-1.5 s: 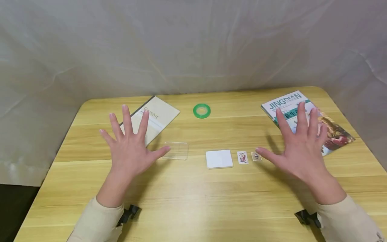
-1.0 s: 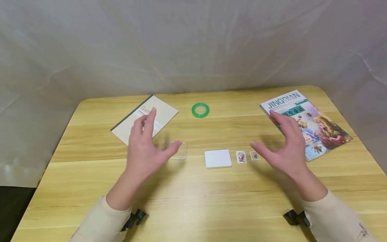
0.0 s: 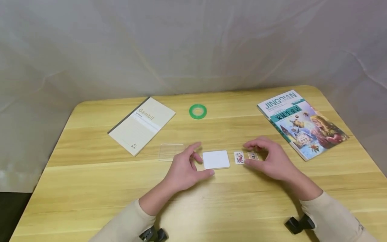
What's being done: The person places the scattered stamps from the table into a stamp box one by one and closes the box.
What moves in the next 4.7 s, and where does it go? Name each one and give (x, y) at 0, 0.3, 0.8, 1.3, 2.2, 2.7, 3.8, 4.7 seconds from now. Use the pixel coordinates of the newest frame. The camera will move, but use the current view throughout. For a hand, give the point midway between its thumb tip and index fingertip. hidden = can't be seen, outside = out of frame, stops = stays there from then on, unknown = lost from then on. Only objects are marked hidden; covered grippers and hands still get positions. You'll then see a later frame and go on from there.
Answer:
white stamp with red figure: (239, 158) (239, 158) (239, 157) (239, 157) (238, 158) (238, 157) (219, 158) (212, 159)
right hand: (245, 153) (243, 155) (240, 156) (240, 157) (241, 156) (240, 155) (221, 156) (214, 157)

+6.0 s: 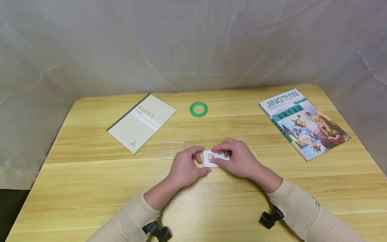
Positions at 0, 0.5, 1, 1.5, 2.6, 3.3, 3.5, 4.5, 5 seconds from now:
tan stamp with dark round emblem: hidden hidden hidden hidden (252, 156) (251, 156) (252, 157) (240, 154) (229, 155)
right hand: (213, 157) (213, 158) (213, 157) (227, 150) (253, 155) (252, 156) (253, 156) (241, 154) (230, 155)

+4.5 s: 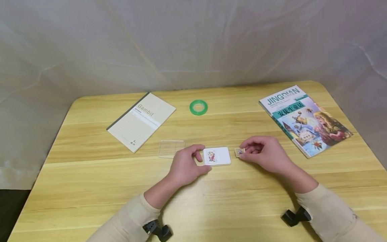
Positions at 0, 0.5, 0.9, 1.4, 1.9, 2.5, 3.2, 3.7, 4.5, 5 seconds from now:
tan stamp with dark round emblem: (240, 153) (229, 153) (227, 154) stops
right hand: (241, 152) (231, 153) (228, 154) (226, 155) (226, 154) (225, 154) (228, 155) stops

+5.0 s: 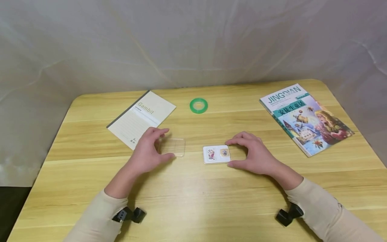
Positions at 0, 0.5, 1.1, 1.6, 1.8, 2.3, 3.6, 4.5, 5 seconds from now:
clear plastic box lid: (172, 147) (172, 148) (174, 150) (177, 150) (185, 151) (195, 150) (216, 153) stops
left hand: (173, 143) (172, 147) (172, 151) (177, 153) (184, 153) (194, 152) (214, 154) stops

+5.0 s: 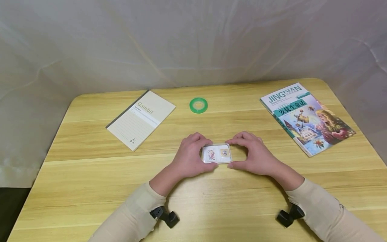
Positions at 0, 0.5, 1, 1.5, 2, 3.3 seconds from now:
left hand: (215, 155) (215, 155) (215, 155) (215, 155) (211, 155) (207, 156)

